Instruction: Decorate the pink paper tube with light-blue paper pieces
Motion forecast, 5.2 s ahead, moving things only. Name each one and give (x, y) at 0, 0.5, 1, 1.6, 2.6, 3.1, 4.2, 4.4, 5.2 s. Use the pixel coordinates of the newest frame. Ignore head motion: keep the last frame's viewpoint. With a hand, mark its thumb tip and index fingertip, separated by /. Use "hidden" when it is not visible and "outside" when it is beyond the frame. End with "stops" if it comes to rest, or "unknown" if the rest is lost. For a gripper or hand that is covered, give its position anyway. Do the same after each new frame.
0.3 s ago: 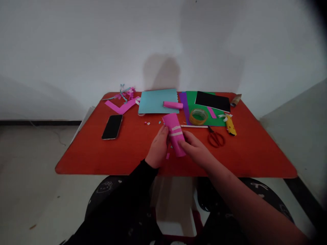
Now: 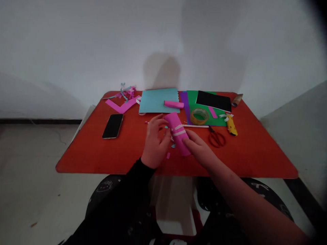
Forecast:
large pink paper tube: (178, 134) (184, 144) (189, 147) (189, 147) (187, 146) (187, 147) (189, 148) stops
left hand: (170, 129)/(169, 123) (177, 139)/(179, 135) (181, 143)/(183, 141) (181, 144)/(183, 140) (179, 140)/(181, 137) (179, 143)/(182, 139) (181, 146)/(182, 143) (182, 146)/(183, 144) (183, 144)/(182, 141)
right hand: (181, 138)/(176, 134) (184, 144)/(185, 148) (190, 148)/(193, 153) (189, 148)/(192, 152) (187, 147)/(190, 151) (190, 146)/(192, 151) (190, 148)/(193, 152) (190, 149)/(193, 153) (190, 149)/(190, 153)

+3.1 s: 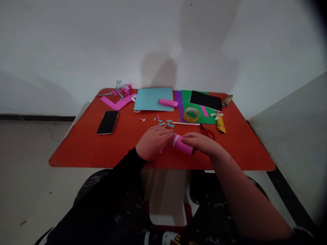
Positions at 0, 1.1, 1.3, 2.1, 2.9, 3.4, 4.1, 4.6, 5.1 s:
large pink paper tube: (178, 142) (180, 143) (180, 144) (181, 145) (176, 145) (175, 139) (183, 124) (185, 122) (161, 127)
white tape backing strip: hidden hidden hidden hidden (170, 133) (163, 127) (154, 140) (147, 121) (147, 121)
left hand: (171, 139)/(174, 135) (173, 142)/(174, 139) (174, 141)/(175, 140) (174, 139)/(174, 137) (170, 128)/(169, 132) (164, 122)/(165, 128) (161, 119)/(158, 127) (147, 113)/(147, 110) (163, 120)/(166, 123)
right hand: (180, 142)/(183, 146) (180, 143)/(183, 147) (181, 144)/(184, 148) (180, 144)/(181, 149) (180, 148)/(174, 146) (183, 148)/(174, 134) (185, 130)/(185, 123) (187, 124)/(185, 122) (188, 134)/(185, 135)

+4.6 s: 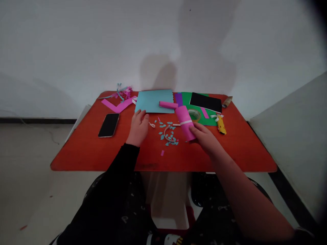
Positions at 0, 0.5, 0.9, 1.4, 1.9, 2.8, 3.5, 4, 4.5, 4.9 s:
large pink paper tube: (186, 124) (163, 130) (165, 132) (174, 140) (173, 139) (171, 134) stops
light-blue paper petal: (187, 142) (187, 142) (186, 139) (185, 137) (183, 133) (179, 132) (177, 131) (178, 131) stops
left hand: (148, 116)/(148, 113) (165, 123)/(167, 126) (171, 129)/(171, 131) (182, 142)/(183, 135) (181, 140)/(182, 133) (180, 137)/(177, 134) (181, 136)/(177, 133) (181, 137)/(176, 132) stops
right hand: (188, 126)/(186, 125) (189, 136)/(186, 137) (189, 140)/(188, 142) (182, 136)/(185, 137) (182, 133)/(186, 135) (178, 132)/(181, 135) stops

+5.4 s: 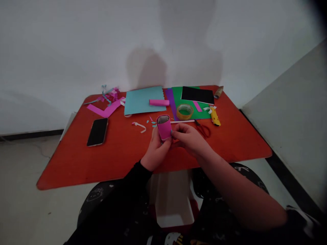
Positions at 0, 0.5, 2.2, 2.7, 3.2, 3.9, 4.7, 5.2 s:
large pink paper tube: (165, 131) (165, 133) (151, 130) (153, 131) (163, 131) (164, 131) (161, 134) (164, 135)
light-blue paper petal: (172, 133) (171, 132) (150, 125) (152, 126) (165, 128) (166, 129) (159, 130) (164, 131)
left hand: (170, 137)/(169, 128) (172, 138)/(171, 130) (151, 130)/(156, 130) (154, 130)/(157, 130) (163, 129)/(167, 131) (167, 130)/(168, 132) (163, 129)/(167, 134) (165, 130)/(170, 133)
right hand: (169, 133)/(176, 135) (169, 131)/(174, 131) (174, 137)/(173, 139) (173, 140)/(174, 142) (168, 128)/(173, 131) (168, 129)/(173, 131) (174, 124)/(177, 125) (164, 131)/(167, 128)

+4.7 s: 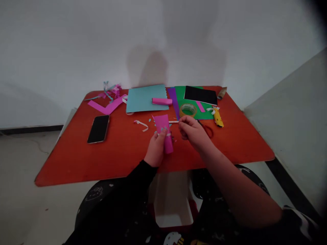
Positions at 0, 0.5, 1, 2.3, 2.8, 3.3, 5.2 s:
light-blue paper petal: (162, 129) (167, 130) (169, 132) (156, 127) (159, 127) (163, 128) hidden
left hand: (167, 128)/(170, 134) (168, 129)/(173, 132) (166, 130)/(171, 132) (158, 126)/(164, 133) (161, 127)/(163, 130) (166, 129)/(166, 129) unknown
right hand: (178, 124)/(181, 125) (167, 130)/(170, 127) (170, 129)/(171, 127) (175, 142)/(174, 142) (178, 134)/(174, 130) (173, 129)/(176, 129) (168, 126)/(173, 126)

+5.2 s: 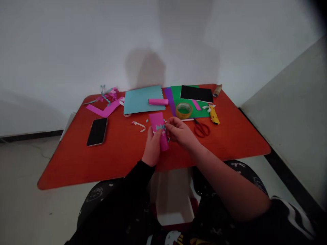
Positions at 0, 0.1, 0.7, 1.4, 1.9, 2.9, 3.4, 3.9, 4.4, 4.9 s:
large pink paper tube: hidden (160, 131) (159, 129) (159, 131) (162, 133) (153, 126) (155, 125) (157, 126) stops
light-blue paper petal: hidden (158, 128) (159, 129) (157, 131) (158, 133) (146, 122) (148, 121) (151, 123) (155, 127) (155, 127)
light-blue paper petal: hidden (161, 127) (162, 128) (161, 130) (162, 131) (149, 121) (151, 121) (153, 123) (158, 126) (158, 127)
light-blue paper petal: (165, 126) (165, 126) (165, 126) (164, 129) (160, 126) (153, 121) (155, 122) (156, 123) (161, 125) (161, 126)
right hand: (164, 125)/(169, 125) (164, 126)/(168, 126) (164, 127)/(170, 129) (163, 128)/(170, 132) (164, 130)/(171, 131) (171, 141)/(170, 142) (168, 142)/(166, 143) (165, 126)/(169, 127) stops

